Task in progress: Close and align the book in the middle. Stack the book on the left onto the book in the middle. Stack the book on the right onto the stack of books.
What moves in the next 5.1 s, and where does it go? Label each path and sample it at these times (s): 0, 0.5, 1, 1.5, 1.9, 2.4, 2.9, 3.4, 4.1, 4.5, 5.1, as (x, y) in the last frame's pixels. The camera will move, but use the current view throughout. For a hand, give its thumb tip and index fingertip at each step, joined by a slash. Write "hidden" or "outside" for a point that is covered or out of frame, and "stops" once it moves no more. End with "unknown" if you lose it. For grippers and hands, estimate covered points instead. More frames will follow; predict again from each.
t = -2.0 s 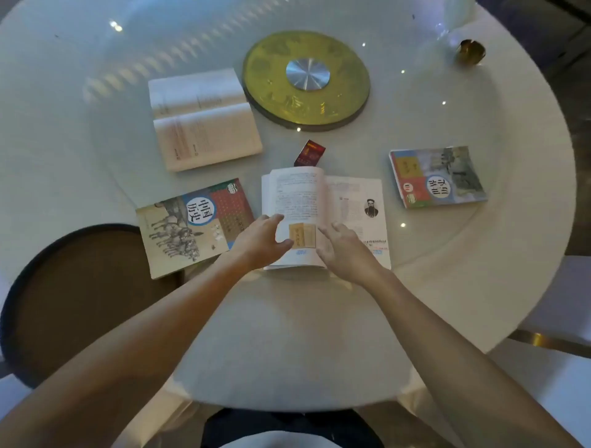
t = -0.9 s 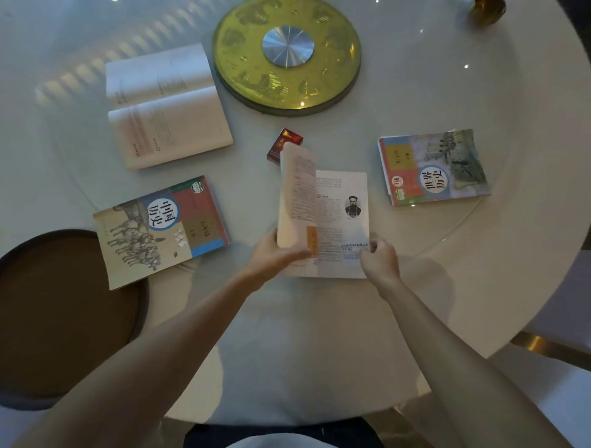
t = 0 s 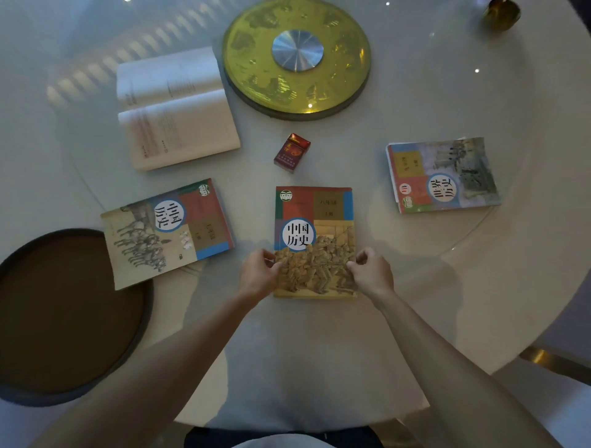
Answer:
Chinese history textbook with ochre cover: (314, 242) (291, 246) (280, 251) (280, 251) (280, 251) (280, 251) (280, 251) hidden hidden hidden hidden
Chinese history textbook with horses on cover: (167, 233) (167, 233) (169, 231) (169, 227) (186, 208) (250, 210) (298, 244) (301, 244) (301, 245) (294, 244) (294, 244)
world history textbook with ship on cover: (442, 175) (442, 175) (442, 175) (442, 175) (442, 175) (442, 175) (442, 175) (442, 175) (442, 175) (442, 175) (431, 178)
left hand: (281, 261)/(273, 258) (256, 265)/(248, 265) (176, 258)/(177, 264) (160, 257)/(157, 250) (185, 233)/(184, 224) (217, 273)/(214, 263) (255, 246)/(256, 245) (263, 265)/(264, 260) (264, 254)/(253, 237) (333, 229)/(329, 219) (416, 197)/(402, 198)
right hand: (350, 262)/(356, 265) (329, 260)/(337, 258) (211, 214)/(214, 199) (197, 212)/(202, 199) (209, 218)/(214, 234) (274, 224)/(271, 217) (338, 235)/(329, 232) (334, 241)/(326, 245) (329, 244)/(334, 241) (397, 235)/(397, 233) (475, 190)/(487, 190)

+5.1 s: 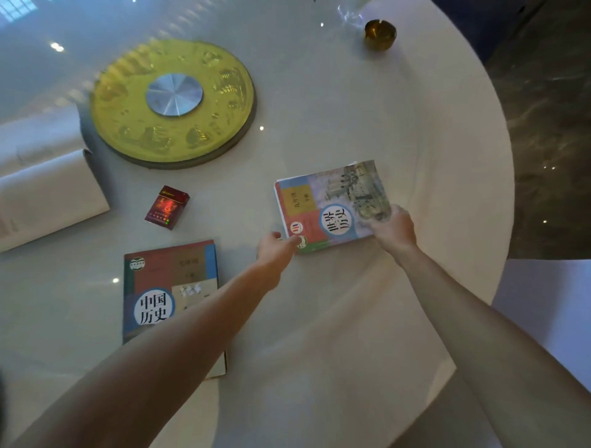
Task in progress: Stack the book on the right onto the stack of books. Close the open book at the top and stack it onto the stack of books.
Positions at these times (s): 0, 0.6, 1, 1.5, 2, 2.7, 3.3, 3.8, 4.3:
world history textbook with ship on cover: (333, 206) (318, 232) (263, 249) (204, 278) (205, 287) (184, 314) (176, 315) stops
left hand: (300, 238)/(290, 239) (271, 252)/(260, 247) (226, 264)/(220, 257) (159, 305)/(166, 269) (147, 309)/(151, 282) (127, 326)/(131, 313) (131, 328)/(135, 312) (31, 276)/(32, 267) outside
right hand: (362, 220)/(380, 214) (366, 251)/(367, 256) (288, 296)/(282, 295) (241, 316)/(243, 335) (222, 299)/(219, 306) (216, 316)/(221, 325) (215, 312)/(219, 320) (111, 245)/(135, 227) (56, 195)/(99, 175)

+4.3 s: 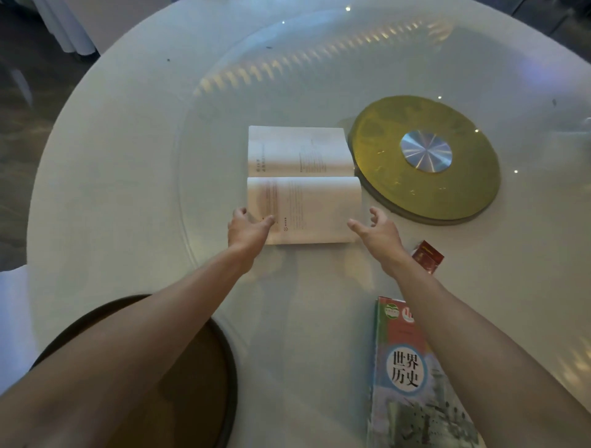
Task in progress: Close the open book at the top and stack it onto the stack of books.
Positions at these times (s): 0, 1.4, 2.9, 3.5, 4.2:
world history book with tan, pink and blue front: (303, 185) (267, 325) (282, 339) (355, 344) (433, 395)
left hand: (273, 214)/(243, 209) (202, 292)/(213, 297) (244, 324)/(238, 308) (331, 316)/(332, 299) (384, 378)/(378, 360)
right hand: (349, 219)/(371, 208) (324, 366)/(321, 366) (329, 362)/(331, 371) (402, 364)/(389, 361) (475, 407)/(474, 408)

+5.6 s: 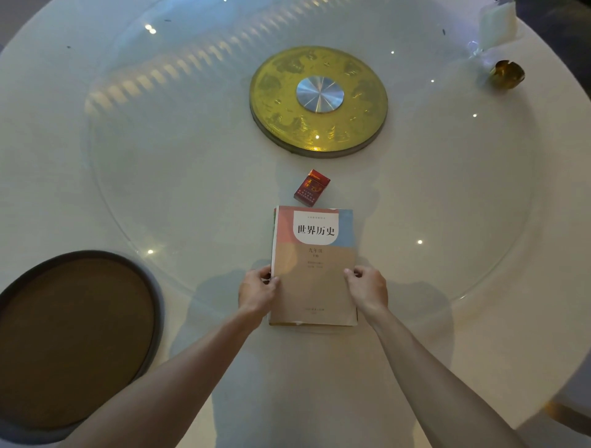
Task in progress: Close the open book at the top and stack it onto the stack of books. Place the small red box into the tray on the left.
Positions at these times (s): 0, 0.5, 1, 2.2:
small red box: (312, 187) (312, 187) (313, 185) (102, 284)
left hand: (276, 278)/(285, 271) (282, 232)/(270, 224) (302, 186)/(303, 184) (94, 298)/(90, 298)
right hand: (349, 272)/(356, 287) (346, 227)/(356, 227) (330, 197)/(328, 207) (108, 285)/(113, 283)

